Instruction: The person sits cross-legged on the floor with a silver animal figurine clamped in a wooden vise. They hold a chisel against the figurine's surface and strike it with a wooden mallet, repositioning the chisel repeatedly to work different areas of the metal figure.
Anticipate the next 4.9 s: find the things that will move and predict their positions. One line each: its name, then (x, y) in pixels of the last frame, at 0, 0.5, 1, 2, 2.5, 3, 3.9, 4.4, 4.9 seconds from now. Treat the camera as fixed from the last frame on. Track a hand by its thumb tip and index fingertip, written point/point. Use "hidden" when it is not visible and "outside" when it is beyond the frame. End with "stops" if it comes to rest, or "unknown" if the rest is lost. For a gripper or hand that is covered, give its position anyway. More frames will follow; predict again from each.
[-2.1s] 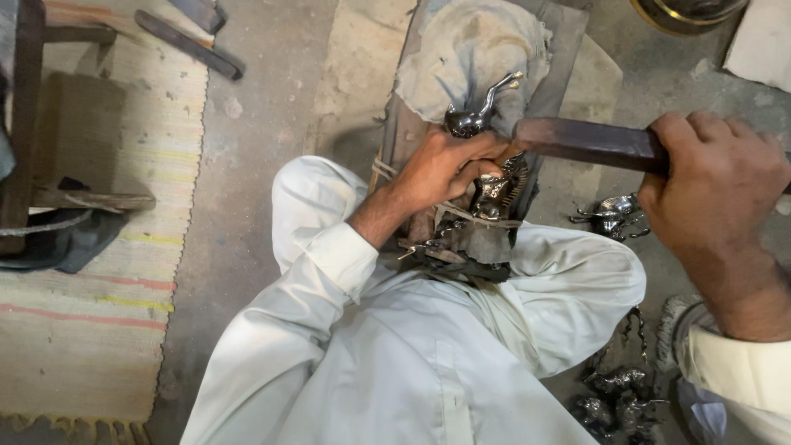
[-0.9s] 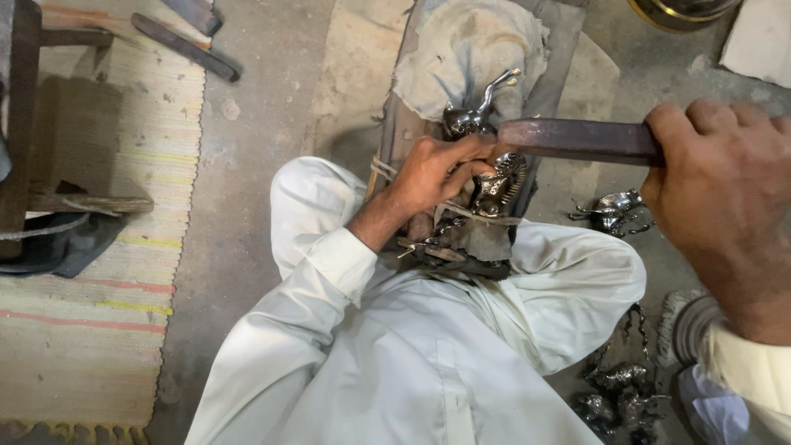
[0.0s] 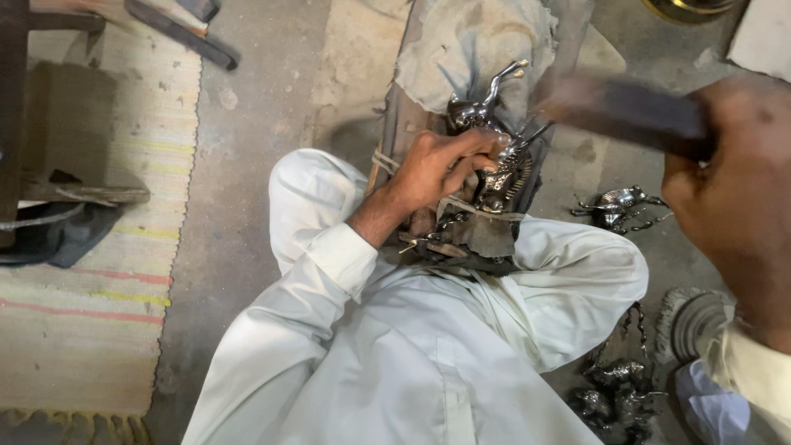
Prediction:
dark wooden stick mallet: (670, 124) (642, 141) (656, 149) (657, 144) (648, 147) (638, 154) (598, 219) (594, 222) (645, 174)
thin rust-brown chisel: (498, 143) (495, 145) (499, 148) (502, 147) (504, 149) (492, 151) (467, 121) (516, 146) (505, 151)
left hand: (474, 158)/(496, 135) (472, 160)/(492, 140) (476, 161)/(499, 140) (481, 162)/(499, 137) (475, 162)/(500, 143) (478, 168)/(500, 143) (474, 149)/(470, 113) (512, 163)/(512, 137) (497, 163)/(498, 139)
right hand: (680, 164)/(683, 135) (678, 164)/(685, 140) (652, 169)/(672, 141) (677, 175)/(685, 149) (676, 168)/(692, 143) (687, 180)/(679, 159) (561, 237)/(576, 223) (567, 233)/(584, 223) (664, 196)/(660, 163)

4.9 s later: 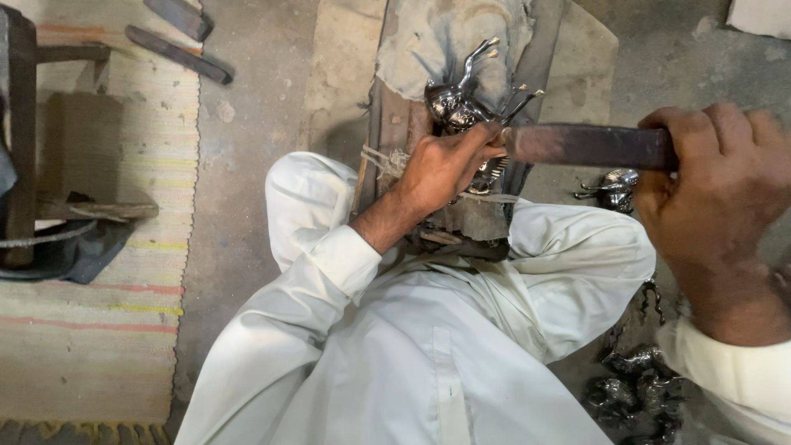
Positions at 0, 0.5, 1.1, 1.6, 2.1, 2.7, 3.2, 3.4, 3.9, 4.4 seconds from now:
dark wooden stick mallet: (643, 148) (631, 142) (644, 139) (636, 146) (657, 150) (647, 156) (656, 163) (648, 166) (670, 165) (708, 181)
thin rust-brown chisel: (499, 140) (493, 136) (502, 138) (502, 141) (510, 144) (513, 143) (516, 147) (518, 148) (521, 151) (524, 156)
left hand: (493, 152)/(491, 127) (489, 151)/(496, 123) (476, 152)/(499, 125) (472, 155)/(501, 127) (474, 156)/(505, 130) (482, 156)/(513, 126) (484, 155)/(518, 129) (489, 156)/(520, 131) (497, 163)/(523, 137) (493, 165)/(523, 139)
right hand: (666, 169)/(657, 134) (663, 160)/(651, 122) (678, 167)/(674, 142) (663, 166)/(658, 135) (671, 176)/(664, 151) (674, 175)/(671, 144) (673, 182)/(673, 163) (670, 176)/(677, 153) (668, 189)/(674, 162) (673, 193)/(670, 169)

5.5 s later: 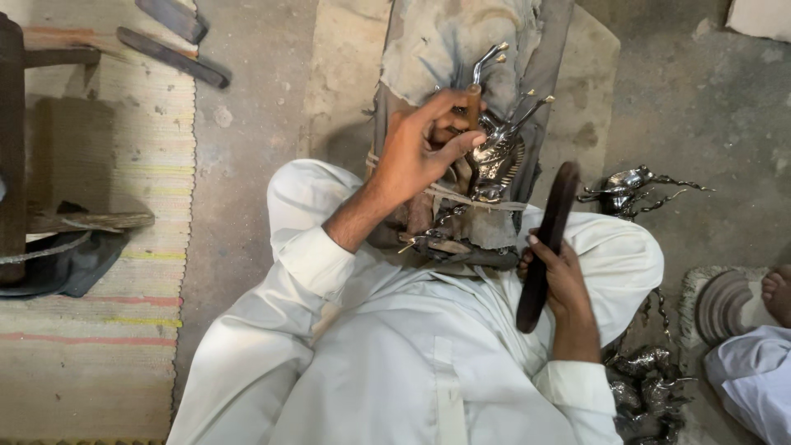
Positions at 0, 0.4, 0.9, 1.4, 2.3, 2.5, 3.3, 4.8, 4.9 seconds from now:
dark wooden stick mallet: (548, 245) (551, 231) (629, 159) (632, 136) (641, 138) (688, 142) (654, 145) (605, 174) (600, 169)
thin rust-brown chisel: (473, 112) (517, 119) (515, 132) (507, 133) (511, 137) (516, 139) (519, 143) (524, 119) (530, 125)
left hand: (479, 139)/(475, 100) (514, 143)/(516, 102) (512, 148)/(511, 121) (507, 150)/(502, 127) (502, 155)/(505, 127) (499, 156)/(508, 128) (484, 158)/(516, 127) (519, 138)/(527, 101) (524, 145)/(532, 111)
right hand: (531, 238)/(529, 232) (535, 228)/(533, 215) (599, 167)/(628, 161) (658, 146)/(657, 129) (654, 149)/(674, 125) (668, 163)/(667, 143) (663, 164)/(666, 145) (573, 195)/(583, 179) (571, 193)/(581, 179)

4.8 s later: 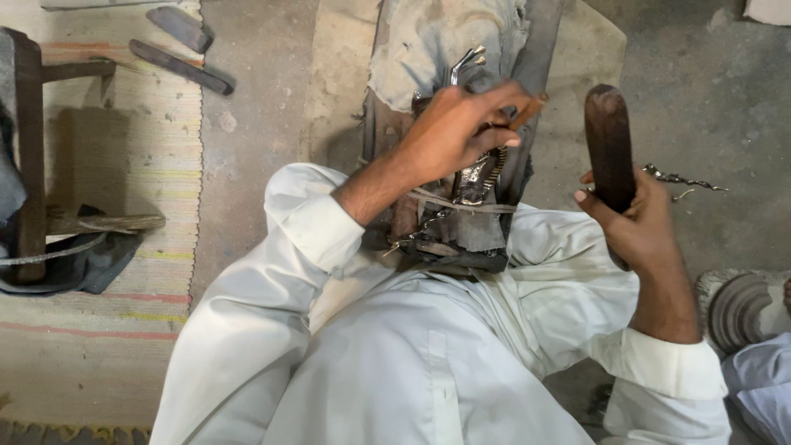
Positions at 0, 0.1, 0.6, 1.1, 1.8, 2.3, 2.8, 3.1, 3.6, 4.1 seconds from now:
dark wooden stick mallet: (613, 173) (607, 168) (638, 159) (652, 151) (677, 145) (614, 177) (611, 161) (635, 143) (638, 148) (676, 141)
thin rust-brown chisel: (522, 119) (528, 124) (532, 129) (535, 127) (537, 126) (515, 85) (528, 110) (537, 119) stops
left hand: (517, 138)/(524, 100) (523, 145)/(531, 110) (522, 150)/(530, 115) (524, 147)/(534, 112) (524, 146)/(544, 107) (513, 120)/(514, 79) (521, 137)/(528, 98) (522, 144)/(540, 107) (527, 144)/(541, 107) (525, 150)/(543, 113)
right hand: (580, 195)/(590, 179) (577, 193)/(588, 178) (636, 167)/(649, 156) (632, 162)/(653, 152) (635, 158)/(660, 142) (604, 198)/(616, 169) (583, 182)/(593, 165) (600, 157)/(618, 144) (627, 151)/(647, 144) (639, 152)/(660, 145)

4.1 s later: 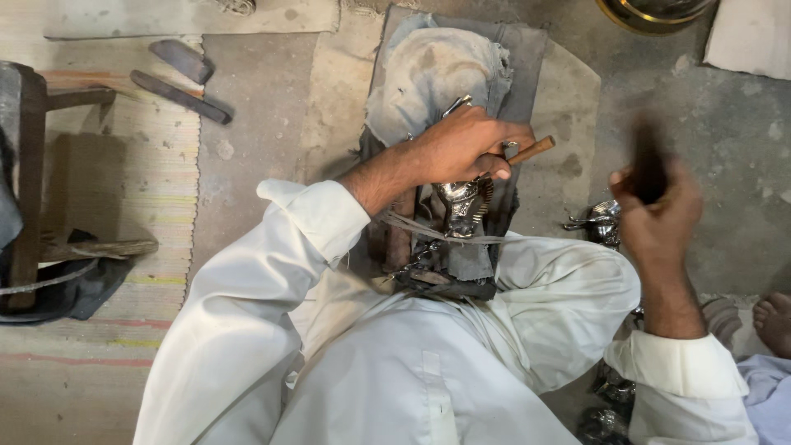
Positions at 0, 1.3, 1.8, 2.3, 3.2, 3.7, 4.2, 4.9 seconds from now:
dark wooden stick mallet: (649, 173) (673, 185) (619, 207) (591, 219) (657, 182) (637, 197) (614, 200) (658, 192)
thin rust-brown chisel: (524, 155) (521, 165) (527, 175) (521, 153) (527, 156) (527, 153) (523, 161) (524, 166)
left hand: (511, 180)/(527, 147) (508, 189)/(533, 157) (510, 186)/(540, 161) (512, 177)/(527, 140) (514, 185)/(531, 147) (513, 177)/(530, 144) (510, 189)/(529, 154) (509, 192)/(527, 157)
right hand: (616, 183)/(635, 177) (615, 195)/(637, 187) (621, 223)/(637, 210) (563, 233)/(572, 218) (621, 202)/(640, 189) (628, 202)/(645, 184) (590, 208)/(614, 199) (623, 209)/(641, 189)

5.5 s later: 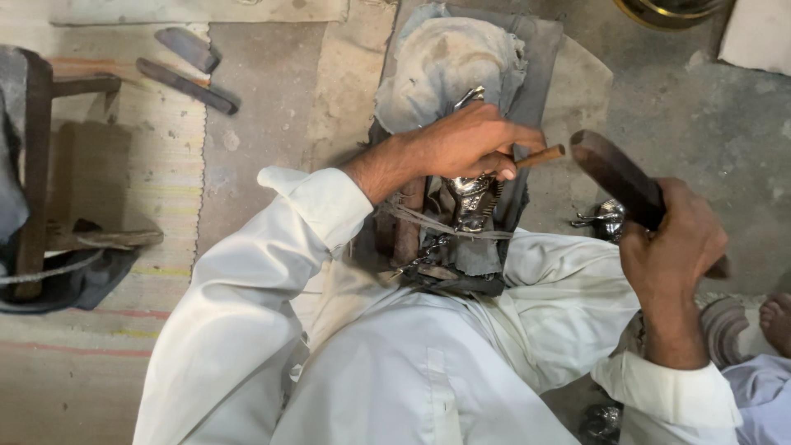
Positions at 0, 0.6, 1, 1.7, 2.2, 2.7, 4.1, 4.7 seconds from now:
dark wooden stick mallet: (645, 201) (607, 211) (626, 208) (649, 216) (626, 229) (574, 241) (615, 238) (595, 247)
thin rust-brown chisel: (533, 159) (523, 170) (527, 171) (525, 174) (527, 169) (519, 179) stops
left hand: (518, 185)/(539, 150) (509, 186)/(533, 160) (512, 184)/(536, 160) (510, 185)/(536, 162) (518, 183)/(544, 157) (503, 190)/(531, 168) (504, 187)/(525, 169) (501, 188)/(520, 165)
right hand: (639, 210)/(652, 198) (584, 217)/(605, 209) (628, 217)/(641, 199) (631, 227)/(652, 208) (616, 234)/(632, 217) (552, 250)/(576, 232) (610, 251)/(638, 231) (571, 259)/(597, 234)

